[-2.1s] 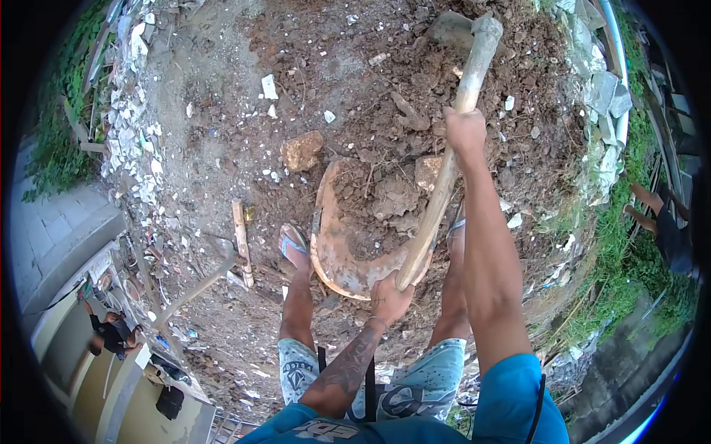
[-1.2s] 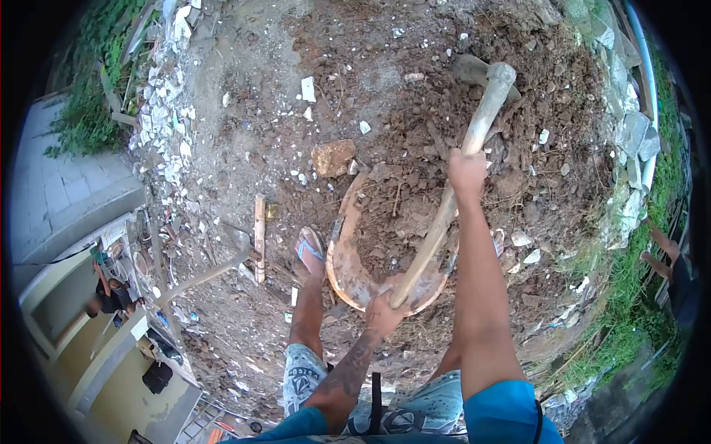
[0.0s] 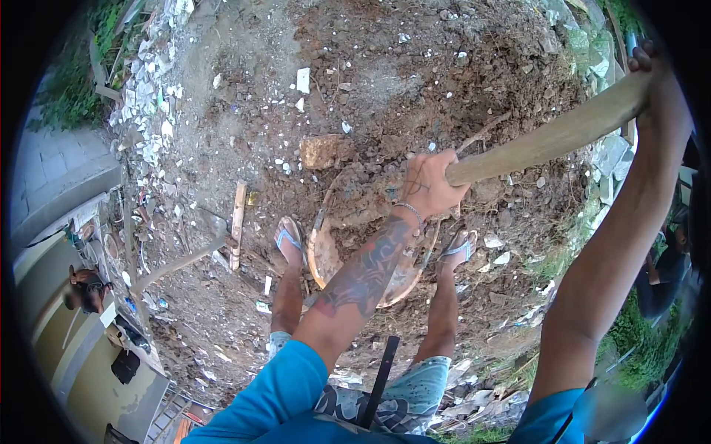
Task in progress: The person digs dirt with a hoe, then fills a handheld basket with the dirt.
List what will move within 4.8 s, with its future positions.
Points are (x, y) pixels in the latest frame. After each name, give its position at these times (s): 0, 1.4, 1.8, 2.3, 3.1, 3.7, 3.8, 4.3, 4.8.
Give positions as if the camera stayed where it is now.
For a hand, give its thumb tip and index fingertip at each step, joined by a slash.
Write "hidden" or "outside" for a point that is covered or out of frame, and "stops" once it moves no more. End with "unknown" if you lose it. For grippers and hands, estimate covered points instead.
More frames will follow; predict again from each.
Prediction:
wooden-handled hoe: (589, 120) (592, 214) (384, 301) (568, 315) (517, 223) (443, 303) (585, 278) (496, 216) (487, 227)
left hand: (459, 191)/(446, 185) (422, 289)/(417, 283) (273, 359)/(265, 356) (373, 328)/(366, 318) (420, 315)/(414, 304) (294, 364)/(287, 359) (417, 321)/(411, 314) (422, 313)/(419, 300) (392, 324)/(388, 310)
right hand: (638, 47)/(633, 49) (566, 212)/(565, 210) (362, 310)/(364, 312) (548, 305)/(547, 308) (523, 194)/(527, 200) (438, 304)/(448, 291) (584, 272)/(586, 267) (516, 186)/(514, 192) (493, 196)/(490, 201)

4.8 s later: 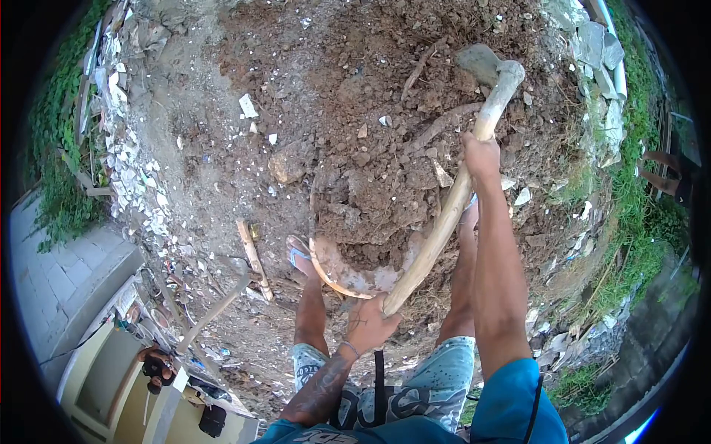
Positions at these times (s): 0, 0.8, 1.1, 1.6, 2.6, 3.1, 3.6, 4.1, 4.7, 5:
wooden-handled hoe: (470, 172) (437, 266) (637, 118) (385, 164) (424, 297) (388, 184) (391, 191) (389, 189) (399, 308) (448, 74)
left hand: (397, 316)/(391, 301) (313, 378)/(305, 374) (397, 289)/(389, 281) (377, 318)/(374, 313) (320, 364)/(310, 360) (397, 306)/(395, 298) (378, 326)/(376, 323) (367, 329)/(367, 323) (309, 385)/(302, 383) (389, 251)/(377, 245)
right hand: (466, 134)/(466, 140) (409, 268)/(419, 256) (618, 95)/(618, 98) (373, 131)/(386, 136) (367, 313)/(376, 307) (388, 129)/(405, 126) (380, 167)/(396, 168) (380, 166)/(389, 175) (356, 319)/(364, 314) outside/(414, 4)

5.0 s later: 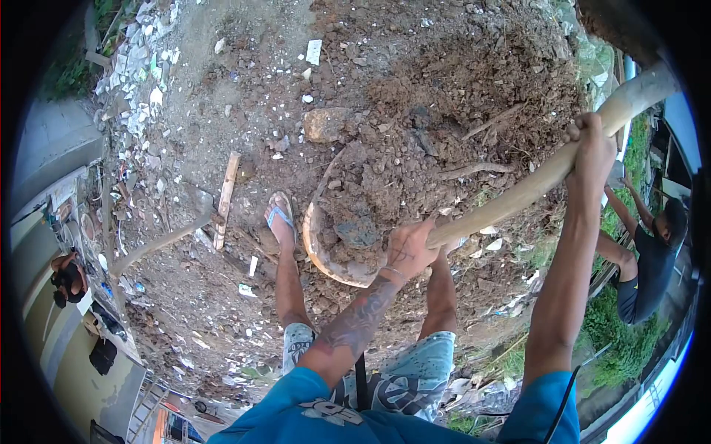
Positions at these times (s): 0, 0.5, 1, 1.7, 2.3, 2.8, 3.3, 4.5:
wooden-handled hoe: (567, 159) (410, 196) (426, 295) (374, 285) (387, 307) (394, 275) (655, 259) (470, 215)
left hand: (435, 242)/(427, 233) (353, 322)/(345, 314) (288, 350)/(280, 347) (262, 361)/(256, 356) (252, 351)/(246, 352) (270, 340)/(268, 331) (450, 267)/(442, 257) (387, 320)/(378, 316)
right hand: (578, 112)/(576, 116) (405, 165)/(405, 172) (397, 294)/(403, 292) (358, 296)/(362, 297) (376, 301)/(375, 304) (382, 270)/(380, 271) (656, 246)/(654, 247) (455, 217)/(458, 211)

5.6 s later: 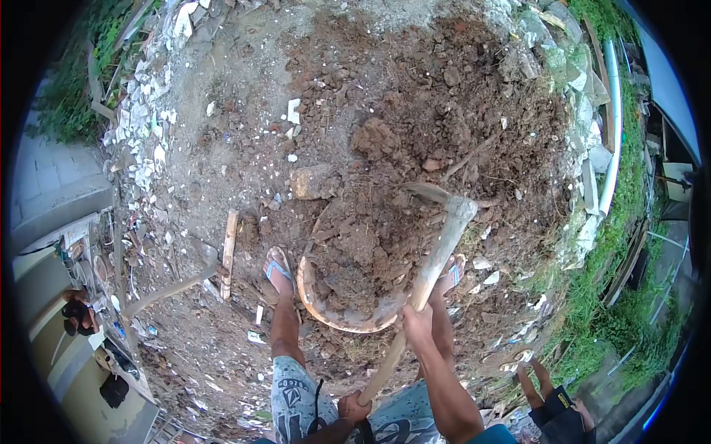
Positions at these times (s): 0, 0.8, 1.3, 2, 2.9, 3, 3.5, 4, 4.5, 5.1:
wooden-handled hoe: (425, 283) (448, 189) (352, 364) (402, 254) outside outside (198, 369) (181, 106) (167, 34) (118, 80)
left hand: (378, 395)/(369, 391) (417, 318)/(411, 314) (265, 437)/(254, 433) (343, 378)/(340, 371) (143, 358)/(135, 351) (115, 334)/(105, 326) (95, 175)/(98, 157) (79, 76)/(90, 56) (153, 16)/(177, 3) (106, 81)/(144, 41)
right hand: (409, 296)/(411, 293) (436, 163)/(436, 172) (320, 372)/(326, 371) (397, 226)/(408, 226) outside outside (197, 359)/(196, 357) unknown

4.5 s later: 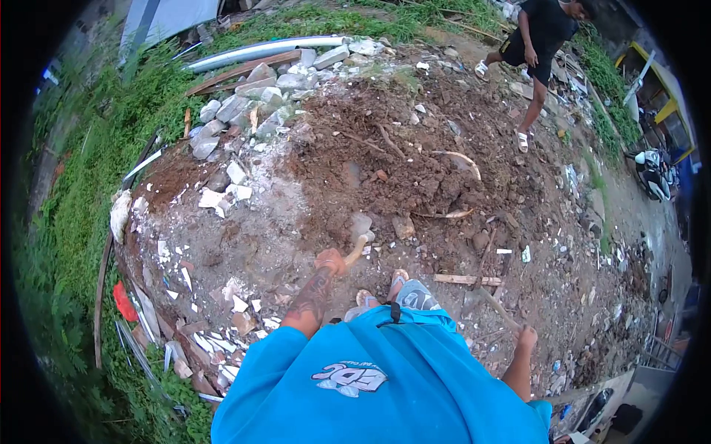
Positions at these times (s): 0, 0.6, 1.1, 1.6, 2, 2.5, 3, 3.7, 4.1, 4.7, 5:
wooden-handled hoe: (354, 253) (383, 228) (384, 246) (382, 243) (377, 243) (383, 239) (390, 254) (399, 255) (400, 246) (409, 216) (409, 218)
left hand: (343, 268)/(335, 262) (385, 225)/(370, 226) (383, 256)/(376, 258) (382, 260)/(374, 261) (367, 268)/(362, 271) (374, 260)/(369, 263) (387, 263)/(382, 266) (386, 265)/(380, 269) (392, 224)/(385, 229) (397, 168)/(389, 172) (396, 178)/(388, 181)
right hand: (522, 324)/(518, 327) (509, 281)/(507, 281) (466, 324)/(465, 326) (623, 267)/(651, 250) unknown

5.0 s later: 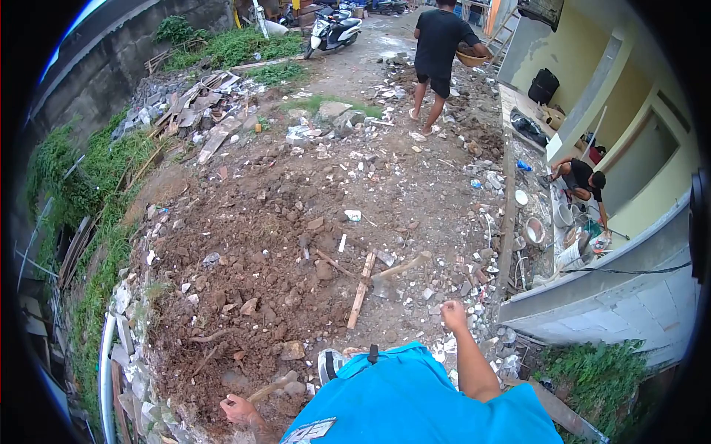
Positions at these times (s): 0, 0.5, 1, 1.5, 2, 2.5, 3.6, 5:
wooden-handled hoe: (267, 391) (274, 389) (278, 392) (280, 393) (285, 394) (277, 401) (261, 412) (244, 377)
left hand: (227, 395)/(229, 400) (240, 396)/(240, 401) (251, 400)/(252, 406) (258, 403)/(259, 409) (269, 406)/(270, 410) (283, 413)/(282, 416) (281, 418)/(279, 423) (221, 408)/(225, 410)
right hand: (440, 307)/(444, 307) (449, 348)/(452, 351) (442, 338)/(445, 339) (440, 336)/(443, 338) (442, 332)/(441, 334) (436, 336)/(441, 337) (344, 302)/(348, 305) (302, 257)/(306, 250)

